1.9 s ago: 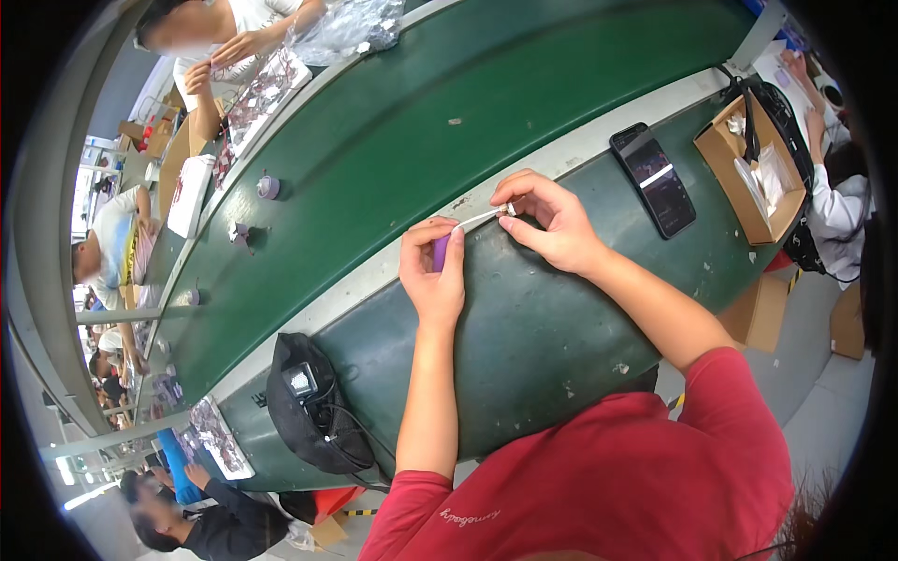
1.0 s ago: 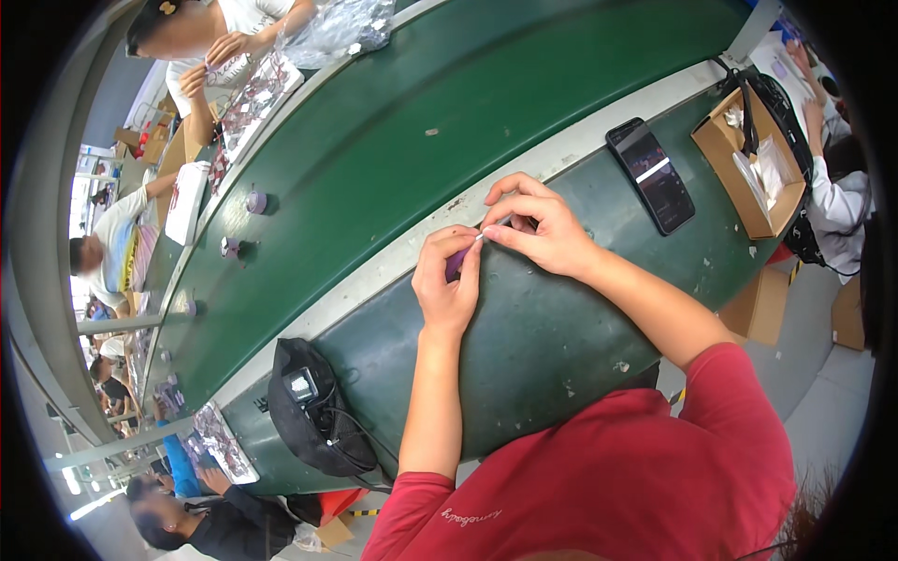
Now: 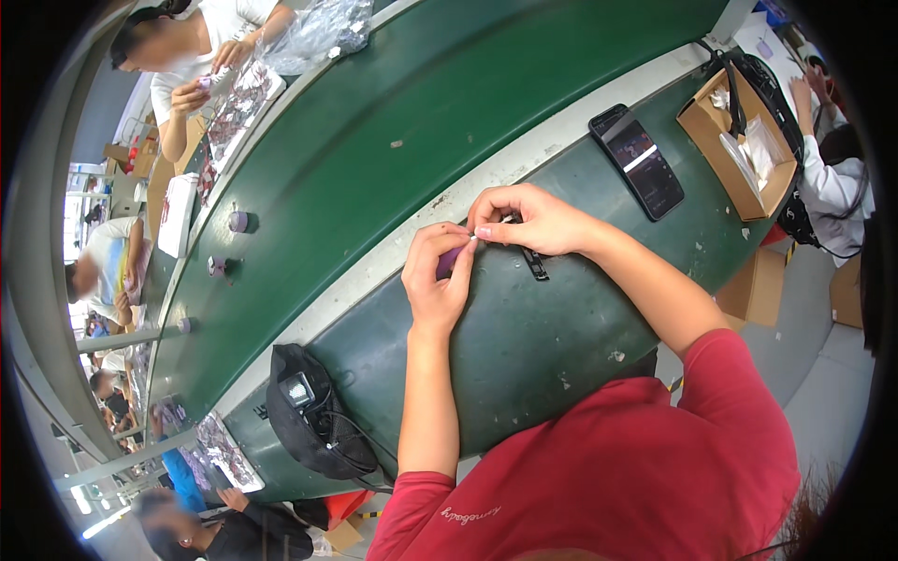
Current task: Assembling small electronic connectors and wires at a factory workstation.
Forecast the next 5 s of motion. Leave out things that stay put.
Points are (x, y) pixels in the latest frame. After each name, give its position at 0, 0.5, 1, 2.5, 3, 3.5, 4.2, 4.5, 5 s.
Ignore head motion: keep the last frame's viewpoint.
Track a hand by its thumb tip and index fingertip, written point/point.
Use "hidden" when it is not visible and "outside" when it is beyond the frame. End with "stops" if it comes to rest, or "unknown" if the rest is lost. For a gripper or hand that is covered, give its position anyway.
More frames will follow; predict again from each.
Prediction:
purple battery wired to a small circuit board: (467, 244) (457, 240) (453, 236) (458, 243) (459, 248) (461, 230) stops
left hand: (473, 240)/(462, 236) (461, 236)/(455, 236) (446, 230)/(442, 238) (461, 237)/(455, 239) (459, 233)/(453, 237) (466, 233)/(459, 226) (468, 230)/(460, 215) stops
right hand: (478, 235)/(476, 232) (477, 228)/(480, 229) (479, 214)/(479, 225) (481, 215)/(464, 192) (479, 214)/(481, 214) (486, 200)/(487, 185) (479, 226)/(472, 208) (482, 215)/(476, 202) (481, 205)/(473, 195)

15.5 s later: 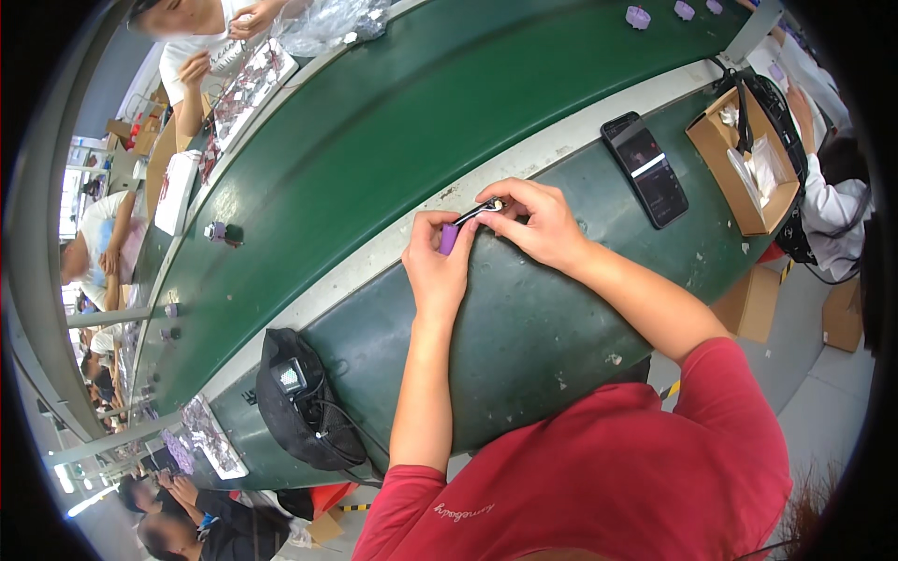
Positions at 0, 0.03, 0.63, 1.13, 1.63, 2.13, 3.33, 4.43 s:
purple battery wired to a small circuit board: (462, 222) (462, 222) (463, 226) (468, 223) (471, 225) (446, 221) (447, 231) (445, 233)
left hand: (470, 219)/(451, 218) (470, 220)/(452, 219) (467, 218)/(455, 221) (475, 216)/(460, 211) (466, 205)/(462, 202) (436, 204)/(436, 213) (428, 212)/(426, 218) (425, 215)/(416, 198)
right hand: (487, 213)/(483, 196) (487, 213)/(484, 197) (487, 210)/(490, 201) (491, 202)/(490, 195) (461, 186)/(465, 156) (443, 195)/(443, 176) (440, 211)/(427, 198) (438, 209)/(423, 191)

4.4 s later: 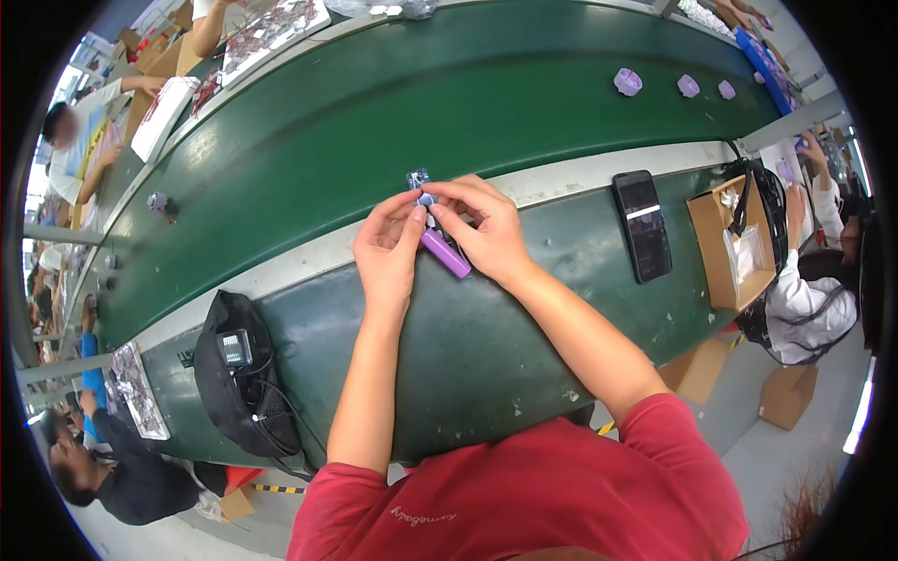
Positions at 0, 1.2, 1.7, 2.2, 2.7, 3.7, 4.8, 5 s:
purple battery wired to a small circuit board: (436, 234) (451, 238) (444, 236) (436, 230) (406, 226) (410, 213) (427, 248) (423, 252)
round lilac plastic housing with white insert: (627, 83) (627, 83) (627, 83) (627, 83) (586, 85) (506, 184) (468, 170) (468, 170)
left hand: (421, 211)/(416, 191) (437, 213)/(433, 198) (428, 212)/(424, 198) (446, 218)/(427, 182) (396, 191)/(410, 174) (414, 201)/(429, 202) (427, 220)/(432, 192) (421, 228)/(432, 198)
right hand: (437, 208)/(427, 187) (446, 204)/(440, 191) (445, 201)/(440, 190) (446, 198)/(444, 176) (572, 90)/(596, 59) (506, 214)/(505, 176) (499, 225)/(502, 217) (500, 225)/(499, 214)

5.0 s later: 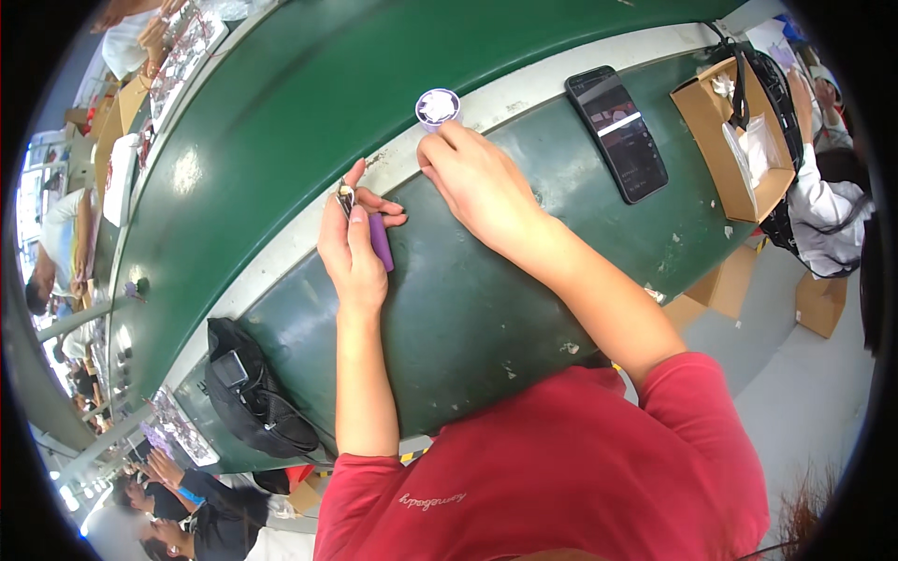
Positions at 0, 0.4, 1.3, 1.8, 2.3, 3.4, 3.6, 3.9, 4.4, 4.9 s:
purple battery wired to a small circuit board: (368, 227) (370, 230) (380, 223) (383, 221) (387, 219) (396, 204) (397, 203) stops
left hand: (355, 204)/(363, 168) (357, 210)/(362, 170) (372, 198)/(353, 186) (377, 195)/(359, 179) (376, 191)/(358, 179) (394, 187)/(365, 169) (395, 186)/(366, 167) (395, 187)/(369, 168) (399, 185)/(372, 166) (403, 190)/(375, 168)
right hand: (446, 172)/(439, 161) (410, 172)/(410, 163) (405, 164)/(401, 149) (401, 166)/(401, 149) (397, 169)/(397, 151) (411, 165)/(406, 149) (412, 164)/(408, 150) stops

